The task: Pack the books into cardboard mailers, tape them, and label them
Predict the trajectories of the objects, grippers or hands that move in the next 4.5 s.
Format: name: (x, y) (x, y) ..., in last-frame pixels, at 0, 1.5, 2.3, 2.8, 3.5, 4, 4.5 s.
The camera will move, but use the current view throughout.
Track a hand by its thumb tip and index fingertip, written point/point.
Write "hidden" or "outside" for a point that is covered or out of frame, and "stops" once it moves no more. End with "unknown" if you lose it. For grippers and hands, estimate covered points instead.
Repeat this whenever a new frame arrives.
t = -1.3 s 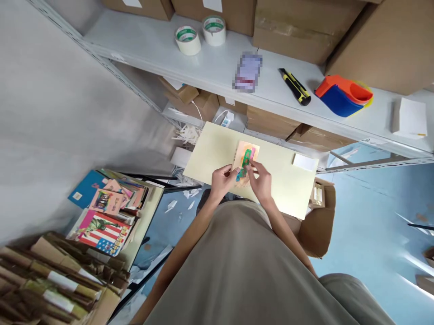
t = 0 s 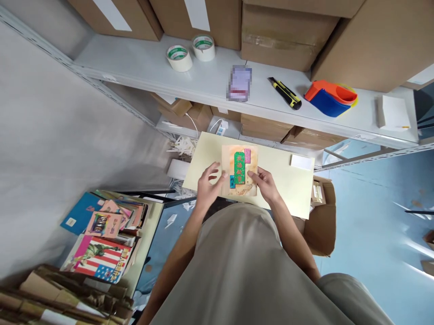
small orange book with green title panel: (239, 170) (223, 180) (238, 172) (220, 172) (195, 175) (211, 170) (196, 139)
left hand: (228, 174)/(223, 164) (216, 174)/(214, 185) (239, 185)/(247, 183) (211, 169)/(209, 164) (206, 174)/(209, 174) (210, 176)/(209, 177) (201, 151)/(204, 145)
right hand: (248, 171)/(244, 170) (243, 174)/(245, 184) (229, 167)/(226, 175) (235, 168)/(238, 169) (202, 184)/(205, 186) (226, 177)/(229, 181) (220, 150)/(219, 152)

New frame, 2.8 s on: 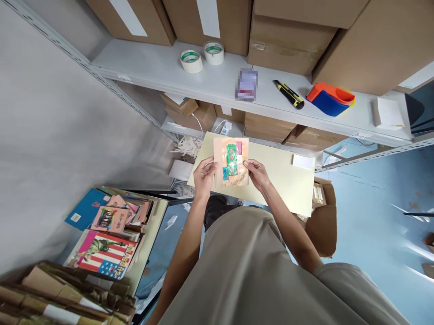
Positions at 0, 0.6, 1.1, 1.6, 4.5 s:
small orange book with green title panel: (231, 162) (205, 168) (223, 173) (217, 145) (215, 154)
translucent white foam wrapping sheet: hidden hidden hidden (186, 156) (156, 156)
left hand: (220, 162)/(217, 158) (213, 169)/(215, 170) (215, 173)/(214, 174) (206, 150)/(209, 144) (154, 168)/(154, 169)
right hand: (243, 161)/(244, 164) (211, 176)/(213, 179) (230, 174)/(233, 178) (224, 149)/(223, 151) (165, 145)/(171, 146)

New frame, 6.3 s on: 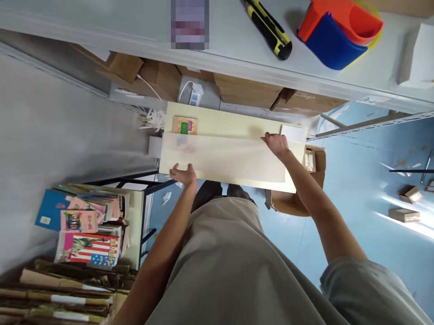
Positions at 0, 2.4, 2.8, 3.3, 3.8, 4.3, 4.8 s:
small orange book with green title panel: (184, 130) (245, 158) (251, 161) (246, 159) stops
translucent white foam wrapping sheet: (227, 158) (207, 158) (207, 158) (213, 158) (211, 158) (212, 157) (213, 154)
left hand: (196, 160)/(187, 156) (239, 149)/(235, 153) (245, 154)/(243, 155) (239, 153)/(238, 150) (241, 155)/(240, 158) (241, 160)/(240, 161) (257, 171)/(254, 160)
right hand: (262, 139)/(266, 139) (256, 161)/(250, 166) (257, 173)/(257, 170) (272, 168)/(271, 171) (247, 165)/(246, 168) (257, 157)/(258, 156) (255, 153)/(257, 155)

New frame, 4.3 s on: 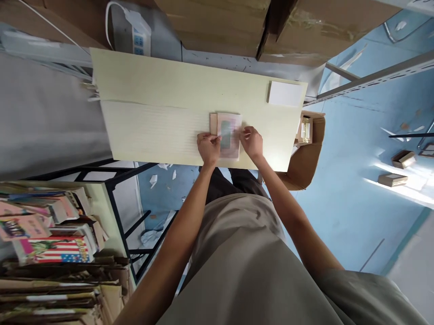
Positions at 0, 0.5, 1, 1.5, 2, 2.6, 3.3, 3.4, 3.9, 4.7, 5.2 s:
small orange book with green title panel: (226, 135) (226, 133) (220, 133) (201, 132) (196, 134) (190, 136) stops
translucent white foam wrapping sheet: (183, 135) (181, 130) (176, 131) (164, 128) (164, 131) (149, 127) (177, 137) stops
yellow and black utility knife: hidden hidden hidden hidden hidden hidden hidden hidden (205, 127) (178, 125) (177, 128)
left hand: (219, 137)/(218, 138) (239, 151)/(234, 137) (227, 155)/(228, 134) (202, 156)/(209, 158) (198, 153)/(200, 161) (177, 128)/(180, 120) unknown
right hand: (238, 132)/(241, 130) (236, 127)/(238, 130) (233, 133)/(221, 134) (200, 124)/(202, 111) (195, 118)/(193, 110) (195, 129)/(192, 120) outside outside (203, 133)/(208, 124) (175, 130)/(183, 119) (175, 136)/(181, 123)

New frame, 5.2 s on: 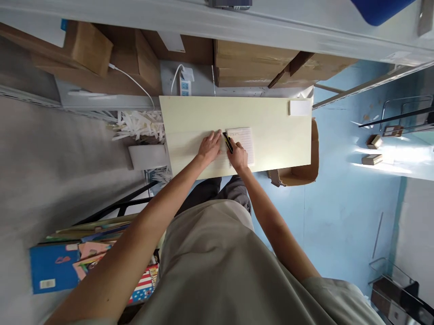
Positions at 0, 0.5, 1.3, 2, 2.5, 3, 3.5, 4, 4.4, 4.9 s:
small orange book with green title panel: (240, 146) (240, 146) (240, 146) (240, 146) (242, 146) (256, 146) (291, 137) (267, 123) (271, 133) (271, 133)
translucent white foam wrapping sheet: (240, 145) (240, 145) (240, 145) (240, 145) (243, 146) (257, 146) (292, 137) (269, 123) (274, 133) (273, 133)
yellow and black utility knife: (229, 143) (233, 166) (282, 129) outside outside stops
left hand: (220, 150)/(225, 134) (222, 150)/(225, 134) (251, 145)/(252, 126) (288, 90)/(289, 55) (234, 156)/(228, 147) (250, 155)/(247, 149) (275, 148)/(269, 142) (266, 142)/(261, 140) (264, 141)/(245, 123) (261, 137)/(246, 131)
right hand: (231, 149)/(230, 138) (235, 172)/(233, 162) (278, 140)/(283, 121) outside (252, 144)/(253, 140) (256, 147)/(257, 147) (300, 142)/(285, 137) (277, 138)/(265, 132) (292, 124)/(276, 139) (292, 125)/(277, 141)

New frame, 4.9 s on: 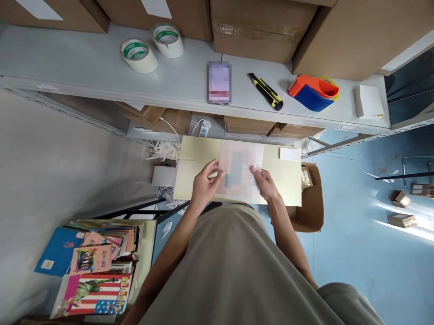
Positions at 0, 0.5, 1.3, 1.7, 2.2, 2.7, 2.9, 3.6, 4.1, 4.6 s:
small orange book with green title panel: (239, 171) (228, 169) (194, 157) (198, 157) stops
translucent white foam wrapping sheet: (239, 171) (228, 169) (194, 157) (198, 157) stops
flattened cardboard mailer with white labels: hidden hidden hidden hidden outside outside outside outside outside (212, 239)
left hand: (227, 172)/(223, 166) (225, 174)/(224, 170) (186, 161)/(188, 157) (177, 167)/(179, 164) (132, 277)/(144, 259) outside outside outside outside (173, 287)/(173, 270)
right hand: (251, 167)/(247, 177) (235, 171)/(234, 167) (202, 163)/(201, 163) (196, 165)/(201, 168) (167, 230)/(174, 229) outside outside outside outside (243, 253)/(244, 241)

